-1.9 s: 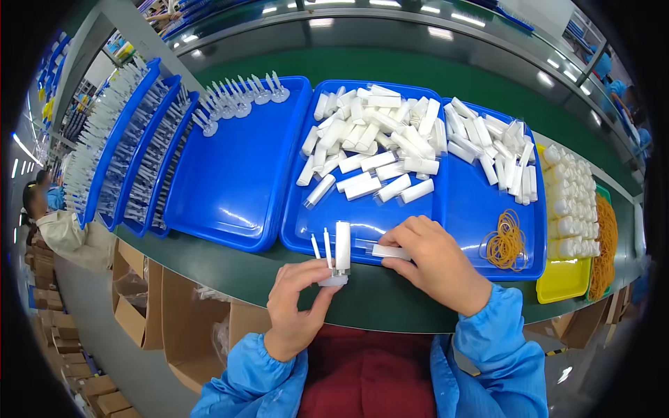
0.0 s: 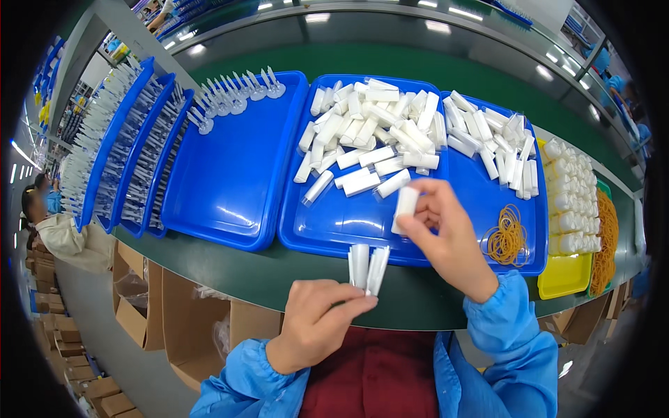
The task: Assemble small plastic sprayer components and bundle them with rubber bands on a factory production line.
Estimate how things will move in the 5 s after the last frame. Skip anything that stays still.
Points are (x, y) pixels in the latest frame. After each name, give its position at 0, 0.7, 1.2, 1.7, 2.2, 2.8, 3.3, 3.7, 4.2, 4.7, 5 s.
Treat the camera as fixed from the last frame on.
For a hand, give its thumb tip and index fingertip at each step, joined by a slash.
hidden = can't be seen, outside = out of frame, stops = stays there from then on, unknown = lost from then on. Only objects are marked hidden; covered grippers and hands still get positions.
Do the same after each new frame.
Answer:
pronged plastic base assembly: (367, 274) (383, 289) (377, 293) (338, 243) (380, 281) (387, 281) (384, 304) (402, 307) (374, 294) (417, 274) (431, 299)
white plastic tube: (405, 209) (409, 248) (388, 286) hidden hidden hidden hidden hidden hidden hidden hidden
white plastic tube: (393, 185) (393, 185) (393, 185) (390, 203) (402, 232) (395, 276) hidden hidden hidden hidden hidden
white plastic tube: (361, 185) (361, 185) (361, 185) (368, 191) (380, 205) stops
yellow rubber band: hidden hidden hidden hidden hidden hidden hidden hidden (497, 231) (453, 284) (447, 279)
left hand: (351, 307)/(371, 302) (362, 326)/(386, 318) (366, 318)/(365, 307) (345, 271)/(356, 259) (371, 324)/(392, 307) (370, 306)/(365, 283) (399, 313)/(405, 292) (422, 326)/(412, 322) (399, 306)/(387, 297) (442, 286)/(435, 268) (439, 325)/(441, 307)
right hand: (402, 220)/(403, 191) (407, 247)/(411, 212) (376, 300)/(389, 249) (404, 206)/(398, 193) (401, 222)/(400, 196) (385, 281)/(394, 246) (379, 330)/(391, 273) (455, 285)/(469, 240) (492, 227)/(500, 223) (457, 300)/(472, 277) (413, 330)/(422, 267)

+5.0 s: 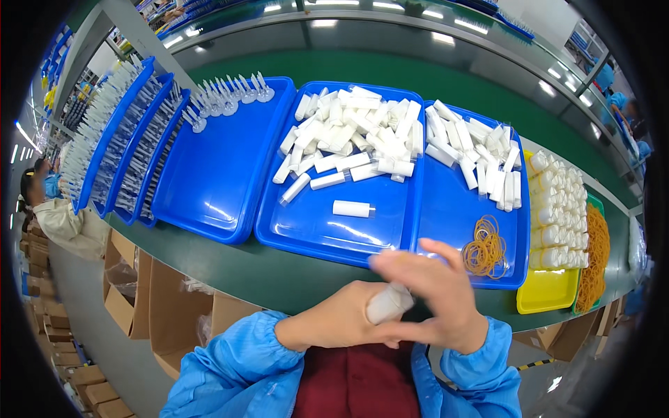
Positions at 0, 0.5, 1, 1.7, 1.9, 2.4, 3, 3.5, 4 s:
pronged plastic base assembly: (389, 303) (334, 293) (378, 313) (362, 296) (383, 314) (567, 286) (570, 280) (573, 276) (573, 276)
white plastic tube: (352, 209) (352, 209) (352, 209) (352, 209) (352, 209) (352, 209) (352, 209) (355, 212) (359, 237)
yellow rubber band: (407, 284) (392, 272) (394, 287) (343, 298) (439, 302) (567, 284) hidden hidden hidden
left hand: (403, 332)/(407, 313) (357, 269)/(335, 240) (383, 313)/(385, 255) (386, 303)/(358, 226) (379, 312)/(384, 242) (396, 324)/(413, 258) (370, 305)/(380, 267) (264, 208)/(263, 191) (199, 129)/(200, 122)
right hand: (373, 333)/(381, 271) (521, 248)/(494, 209) (373, 328)/(391, 263) (368, 338)/(378, 252) (362, 322)/(379, 288) (567, 288)/(587, 284) (589, 280)/(601, 271) (375, 220)/(369, 207) (364, 243)/(363, 228)

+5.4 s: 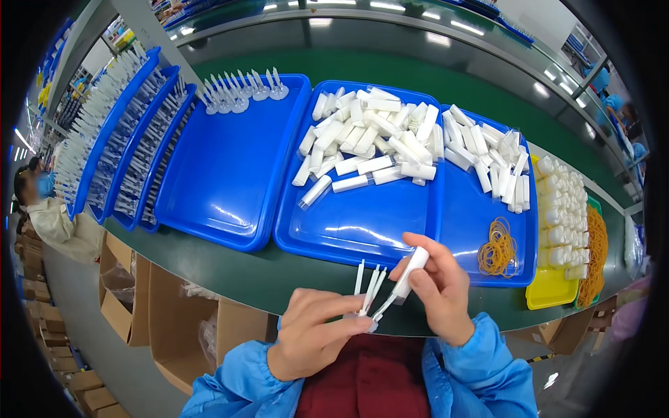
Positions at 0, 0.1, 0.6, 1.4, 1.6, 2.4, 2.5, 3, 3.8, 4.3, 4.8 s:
pronged plastic base assembly: (371, 298) (365, 296) (321, 266) (331, 273) (368, 300) (372, 305) (364, 304) (342, 273) (367, 284) (330, 248) (361, 272)
white plastic tube: (411, 273) (405, 270) (332, 254) hidden hidden hidden hidden hidden hidden hidden hidden
white plastic tube: (350, 183) (350, 183) (345, 185) (381, 206) (410, 264) (387, 296) (375, 304) hidden hidden hidden hidden
white plastic tube: (388, 175) (388, 175) (388, 175) (388, 175) (388, 175) (388, 175) (388, 175) (386, 212) (383, 285) hidden hidden
white plastic tube: hidden hidden hidden (397, 190) (397, 190) (397, 190) (397, 190) (397, 190) (397, 190) (406, 187) (400, 217)
left hand: (360, 324)/(372, 317) (353, 325)/(365, 318) (326, 295)/(323, 288) (329, 305)/(336, 297) (351, 332)/(368, 324) (357, 326)/(358, 321) (352, 316)/(347, 308) (336, 306)/(348, 301) (355, 310)/(355, 299) (336, 277)/(345, 266) (347, 307)/(372, 300)
right hand: (409, 274)/(406, 235) (402, 276)/(400, 233) (362, 202)/(345, 182) (390, 217)/(389, 213) (411, 225)/(404, 245) (374, 283)/(390, 283) (363, 283)/(375, 282) (390, 223)/(384, 192) (382, 289)/(392, 249) (395, 217)/(401, 208) (400, 214)/(392, 183)

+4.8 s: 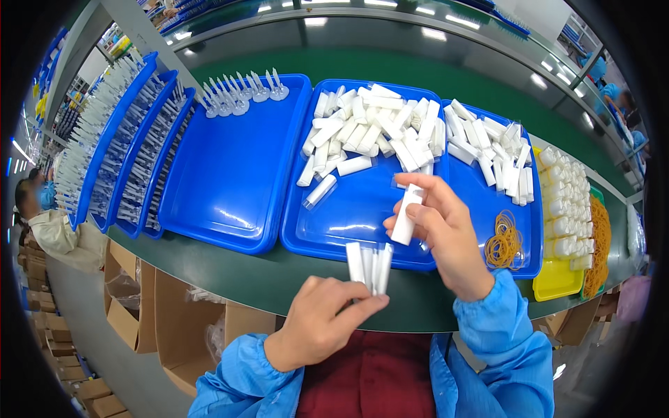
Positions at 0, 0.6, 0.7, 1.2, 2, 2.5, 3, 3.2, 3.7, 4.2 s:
pronged plastic base assembly: (370, 272) (392, 290) (400, 286) (407, 323) (413, 307) (429, 279) (395, 278) (412, 293) (365, 273) (445, 317)
white plastic tube: (407, 214) (397, 289) hidden hidden hidden hidden hidden hidden hidden hidden
yellow rubber band: hidden hidden hidden hidden (502, 233) (459, 274) (441, 287) (445, 289) (421, 281) (410, 317)
left hand: (357, 307)/(382, 299) (377, 317)/(379, 295) (387, 323)/(357, 265) (407, 325)/(414, 296) (413, 320)/(409, 307) (450, 285)/(429, 280) (434, 291)/(413, 285) (437, 318)/(425, 306) (383, 272)/(382, 260) (430, 313)/(420, 234)
right hand: (406, 211)/(397, 181) (388, 286)/(387, 256) (392, 288)/(390, 258) (383, 341)/(379, 291) (512, 242)/(516, 233) (472, 264)/(477, 255) (457, 277)/(462, 256) (435, 287)/(447, 245) (520, 316)/(500, 286) (409, 342)/(422, 291)

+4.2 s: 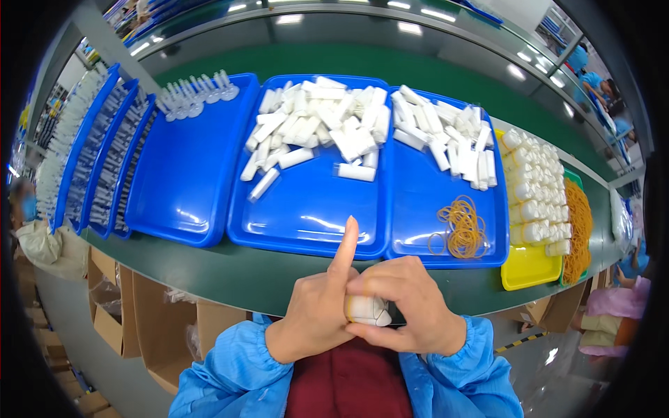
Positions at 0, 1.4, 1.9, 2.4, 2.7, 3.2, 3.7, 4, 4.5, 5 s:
pronged plastic base assembly: (367, 308) (553, 254) hidden hidden hidden hidden hidden hidden hidden hidden
pronged plastic base assembly: (164, 114) (164, 114) (177, 104) (241, 194) (309, 287) (305, 287) (271, 267) (291, 289) (315, 295) (287, 252)
white plastic tube: (355, 172) (347, 173) (349, 184) (351, 201) (350, 239) (339, 278) (295, 258) hidden hidden hidden
white plastic tube: hidden hidden (312, 158) (312, 158) (312, 158) (312, 158) (302, 187) (327, 236) (334, 275) hidden
left hand: (378, 304)/(351, 222) (264, 237)/(261, 208) (202, 117)/(202, 111) (244, 241)/(257, 227) (321, 316)/(329, 304) (317, 313)/(316, 303) (286, 291)/(276, 287) (302, 317)/(303, 304) (314, 326)/(324, 316) (300, 283)/(299, 276)
right hand: (353, 334)/(354, 281) (367, 193)/(362, 175) (358, 197)/(356, 182) (349, 201)/(356, 169) (355, 226)/(345, 202) (337, 283)/(336, 235) (325, 194)/(326, 179) (345, 203)/(343, 219) (337, 252)/(361, 258) (347, 178)/(347, 164)

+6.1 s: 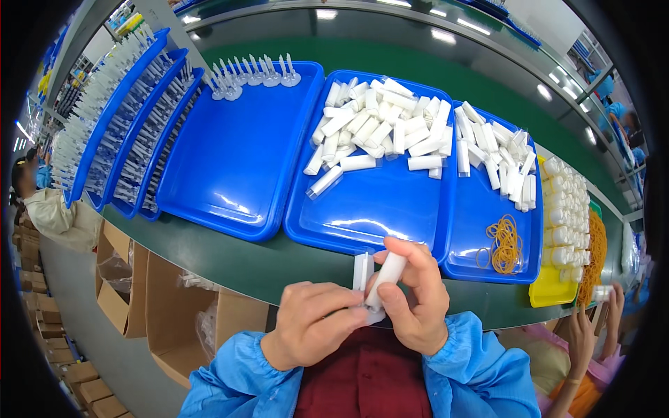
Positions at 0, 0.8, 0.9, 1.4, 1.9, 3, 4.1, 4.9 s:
pronged plastic base assembly: (372, 289) (334, 251) (341, 253) (379, 284) (383, 285) (386, 319) (407, 299) (377, 320)
white plastic tube: (325, 182) (386, 220) (394, 214) (400, 238) (410, 259) hidden hidden hidden
left hand: (361, 315)/(362, 306) (337, 286)/(352, 278) (339, 290)/(356, 282) (361, 326)/(390, 313) (369, 330)/(394, 317) (415, 326)/(407, 292) (430, 329)/(426, 310) (408, 305)/(391, 251)
right hand: (377, 281)/(383, 239) (398, 222)/(393, 211) (403, 218)/(400, 201) (400, 244)/(403, 203) (401, 280)/(415, 226) (384, 336)/(394, 291) (411, 325)/(430, 265) (433, 288)/(456, 192)

